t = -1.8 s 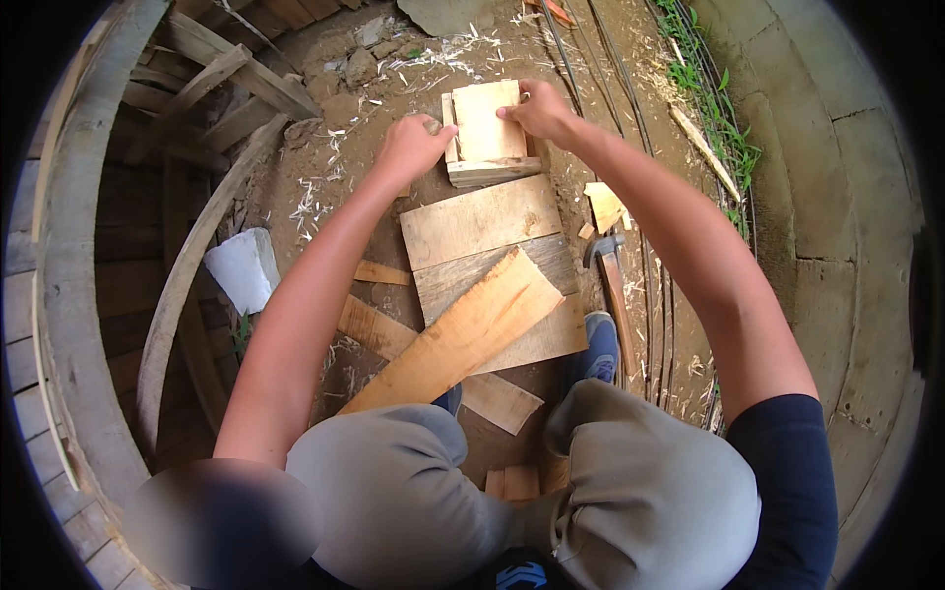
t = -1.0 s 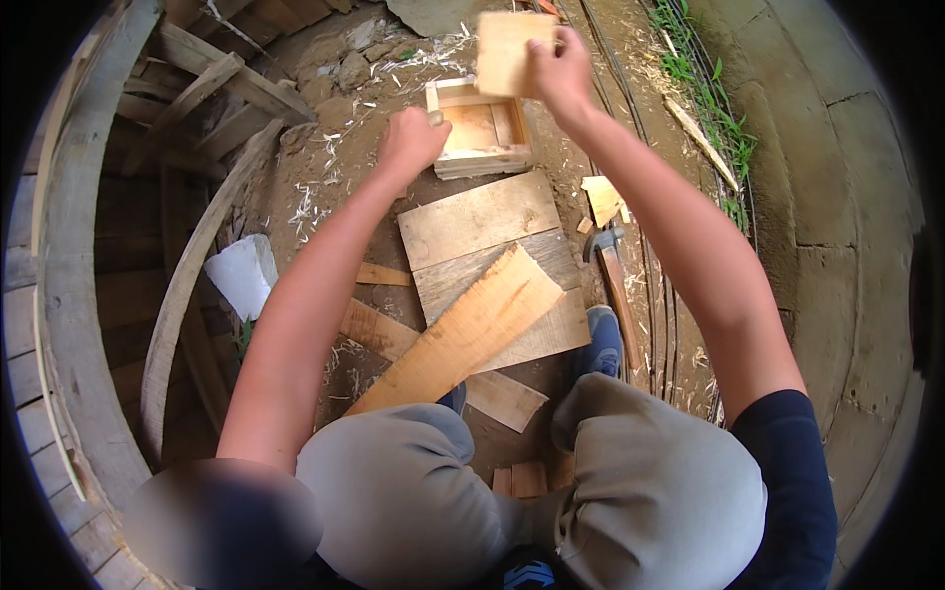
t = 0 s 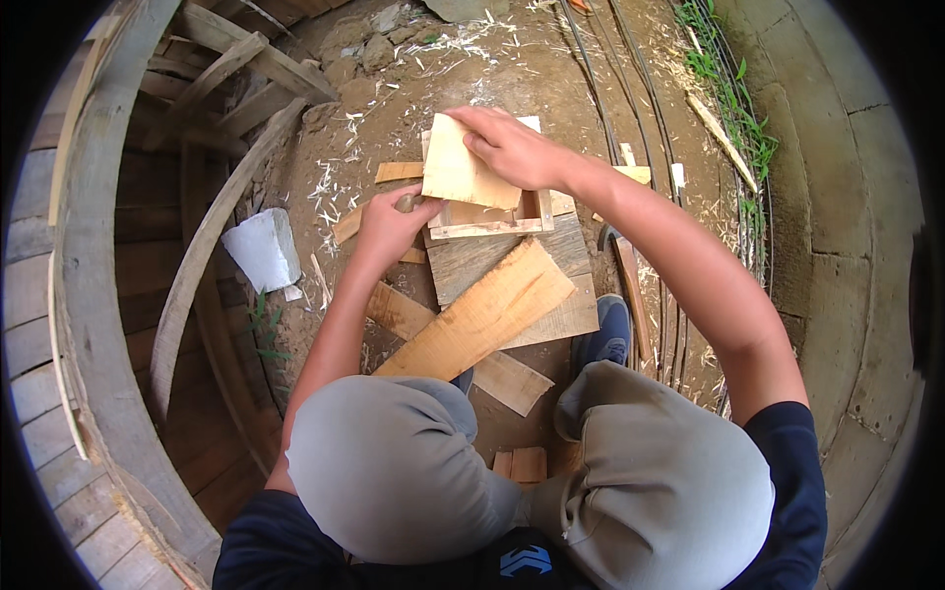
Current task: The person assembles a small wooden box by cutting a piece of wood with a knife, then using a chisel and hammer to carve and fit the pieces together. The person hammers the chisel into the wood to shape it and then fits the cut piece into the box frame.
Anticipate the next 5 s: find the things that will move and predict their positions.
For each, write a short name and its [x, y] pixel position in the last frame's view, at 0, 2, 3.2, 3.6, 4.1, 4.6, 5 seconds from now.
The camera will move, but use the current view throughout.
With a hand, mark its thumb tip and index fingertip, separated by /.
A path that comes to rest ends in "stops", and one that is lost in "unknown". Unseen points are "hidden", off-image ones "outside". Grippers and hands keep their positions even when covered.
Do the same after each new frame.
small wooden box frame: [492, 199] [481, 189] [489, 179] stops
small square wooden panel: [470, 165] [471, 184] [493, 176] stops
left hand: [444, 203]/[432, 192] [446, 222]/[433, 191] stops
right hand: [466, 134]/[447, 112] [450, 164]/[491, 127] [489, 125]/[489, 82] [496, 125]/[493, 115] [502, 136]/[490, 115] [494, 126]/[489, 113] [494, 124]/[492, 113]

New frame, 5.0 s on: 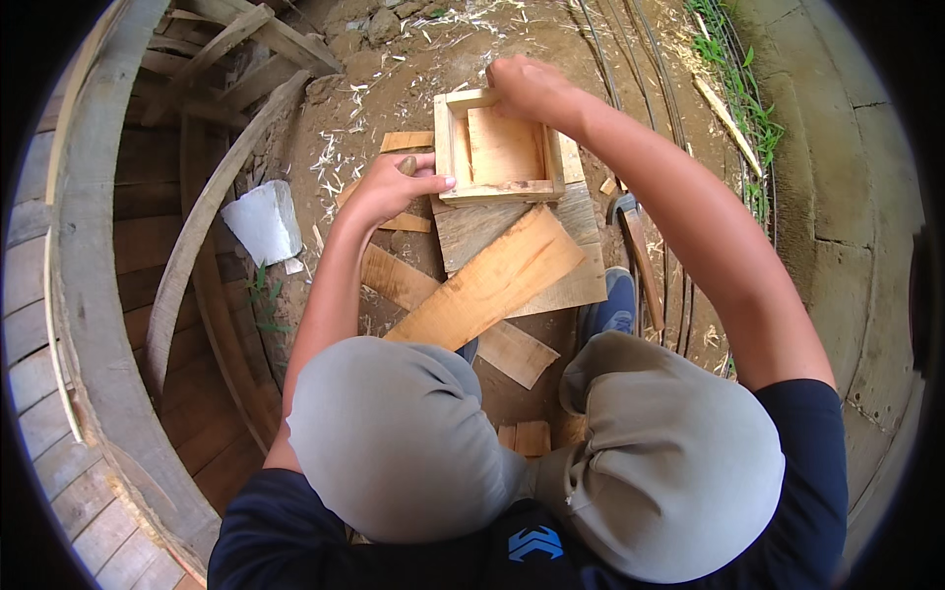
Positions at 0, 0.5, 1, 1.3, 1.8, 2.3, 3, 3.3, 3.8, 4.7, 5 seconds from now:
small wooden box frame: [499, 145] [499, 146] [495, 149] [498, 154] [550, 158] [553, 161] [549, 160] [556, 161] stops
small square wooden panel: [505, 146] [503, 149] [506, 149] [498, 156] [552, 163] [553, 165] [548, 164] [552, 165] [550, 167] stops
claw hammer with wooden handle: [638, 251] [638, 251] [635, 239] [648, 204] [760, 114] [565, 98] [609, 113] [601, 97] [578, 80] [577, 82] [567, 69]
slim wooden-handled carving tool: [408, 165] [413, 172] [405, 156] [423, 147] [453, 132] [484, 119] [474, 121] [482, 121] [481, 121] [478, 125] [486, 123]
left hand: [455, 186]/[442, 160] [446, 190]/[439, 165] [435, 172]/[435, 143] [441, 156]/[448, 127] [484, 143]/[498, 112] [483, 149]/[494, 123] [476, 150]/[490, 127] [479, 148]/[494, 129] [480, 149]/[495, 123] [485, 154]/[496, 131] [487, 148]/[501, 120]
right hand: [503, 94]/[501, 84] [581, 83]/[577, 72] [623, 242]/[638, 228] [629, 219]/[639, 211] [760, 75]/[756, 113] [622, 62]/[656, 102] [623, 100]/[656, 134] [614, 95]/[627, 123] [587, 73]/[611, 104] [583, 61]/[604, 98] [578, 58]/[596, 86]

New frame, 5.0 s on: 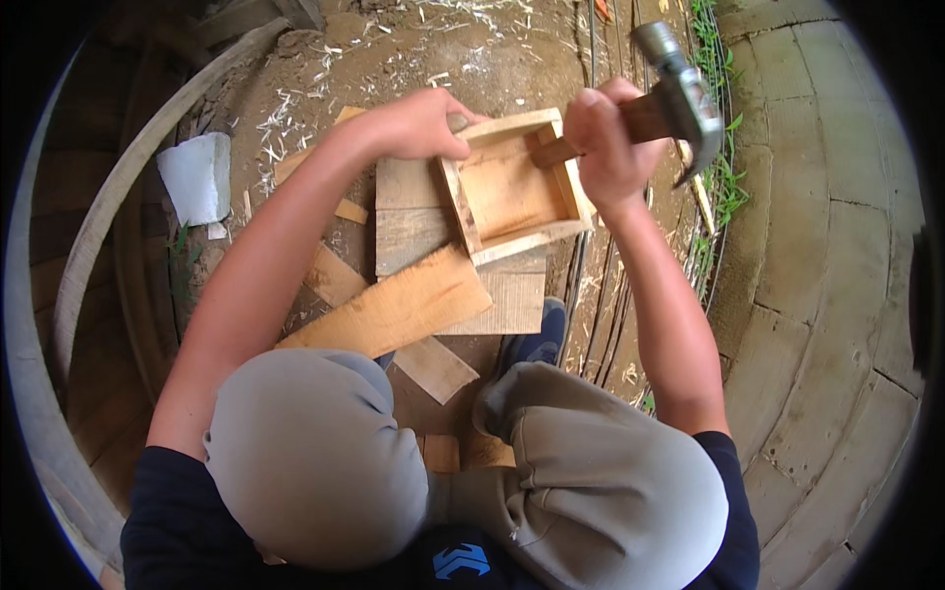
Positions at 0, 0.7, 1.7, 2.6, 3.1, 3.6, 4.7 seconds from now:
claw hammer with wooden handle: [632, 121] [724, 195] [673, 217] [655, 178] [654, 168] [664, 155] [652, 204]
right hand: [599, 90]/[605, 124] [711, 136]/[710, 190] [631, 180]/[633, 211] [620, 136]/[628, 177] [600, 129]/[599, 165] [644, 119]/[638, 162] [617, 170]/[627, 206]

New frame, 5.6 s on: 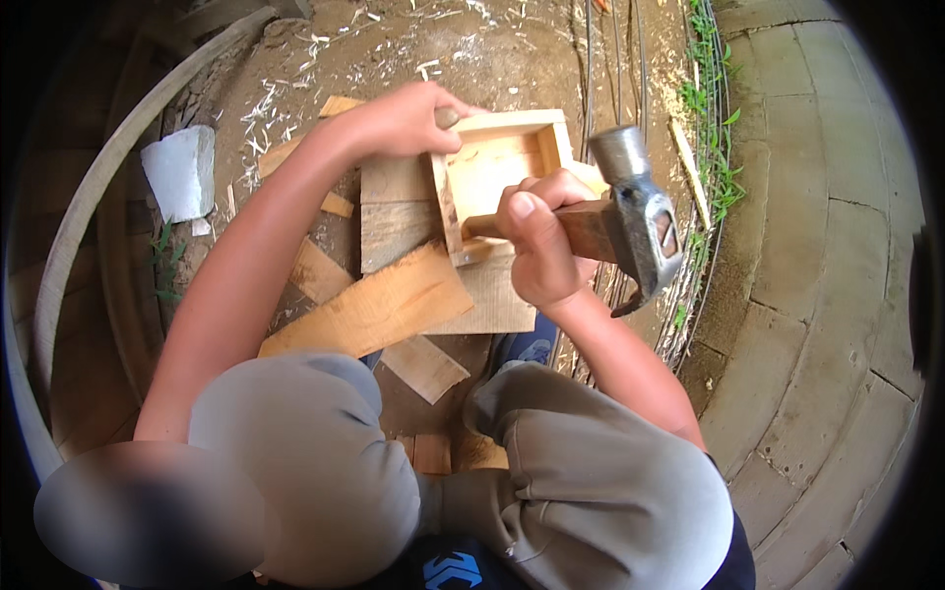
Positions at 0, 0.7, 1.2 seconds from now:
small wooden box frame: [499, 180] [478, 202] [508, 187]
small square wooden panel: [487, 186] [475, 206] [502, 194]
claw hammer with wooden handle: [582, 229] [576, 108] [658, 122]
slim wooden-handled carving tool: [444, 118] [412, 110] [422, 108]
right hand: [518, 192]/[545, 222] [504, 80]/[521, 122] [631, 75]/[629, 121]

